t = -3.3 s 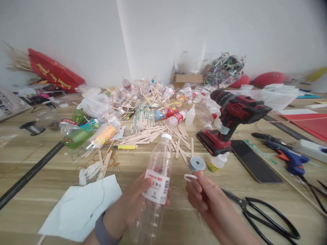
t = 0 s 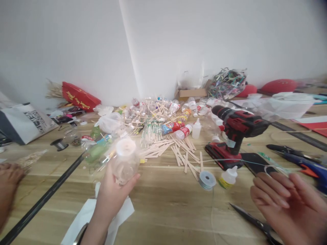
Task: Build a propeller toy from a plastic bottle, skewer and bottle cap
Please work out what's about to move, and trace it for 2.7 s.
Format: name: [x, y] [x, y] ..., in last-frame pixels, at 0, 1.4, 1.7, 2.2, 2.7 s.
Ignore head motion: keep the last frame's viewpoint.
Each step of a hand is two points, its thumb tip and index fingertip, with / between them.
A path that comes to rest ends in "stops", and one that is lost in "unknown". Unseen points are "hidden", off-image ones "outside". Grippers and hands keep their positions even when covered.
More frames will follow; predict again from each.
clear plastic bottle propeller toy: [125, 161] [179, 192] [171, 189] [152, 183] [153, 179]
white pull ring with string: [275, 171] [197, 197] [216, 188] [282, 179] [266, 174]
left hand: [137, 170]/[121, 151] [158, 192]/[160, 174] [153, 191]/[154, 172] [140, 177]/[139, 164] [141, 176]/[141, 162]
right hand: [283, 170]/[294, 191] [203, 192]/[210, 213] [221, 182]/[232, 207] [280, 173]/[303, 195] [267, 170]/[282, 191]

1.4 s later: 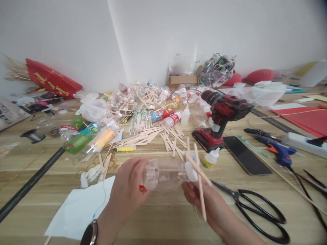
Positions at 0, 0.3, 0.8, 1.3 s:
clear plastic bottle propeller toy: [166, 174] [158, 173] [140, 169] [140, 165]
white pull ring with string: [183, 177] [200, 168] [256, 155] [244, 152]
left hand: [146, 176]/[148, 159] [141, 176]/[142, 158] [128, 164]/[125, 152] [128, 163]/[127, 150]
right hand: [188, 173]/[193, 190] [205, 163]/[212, 183] [255, 151]/[270, 168] [245, 149]/[255, 165]

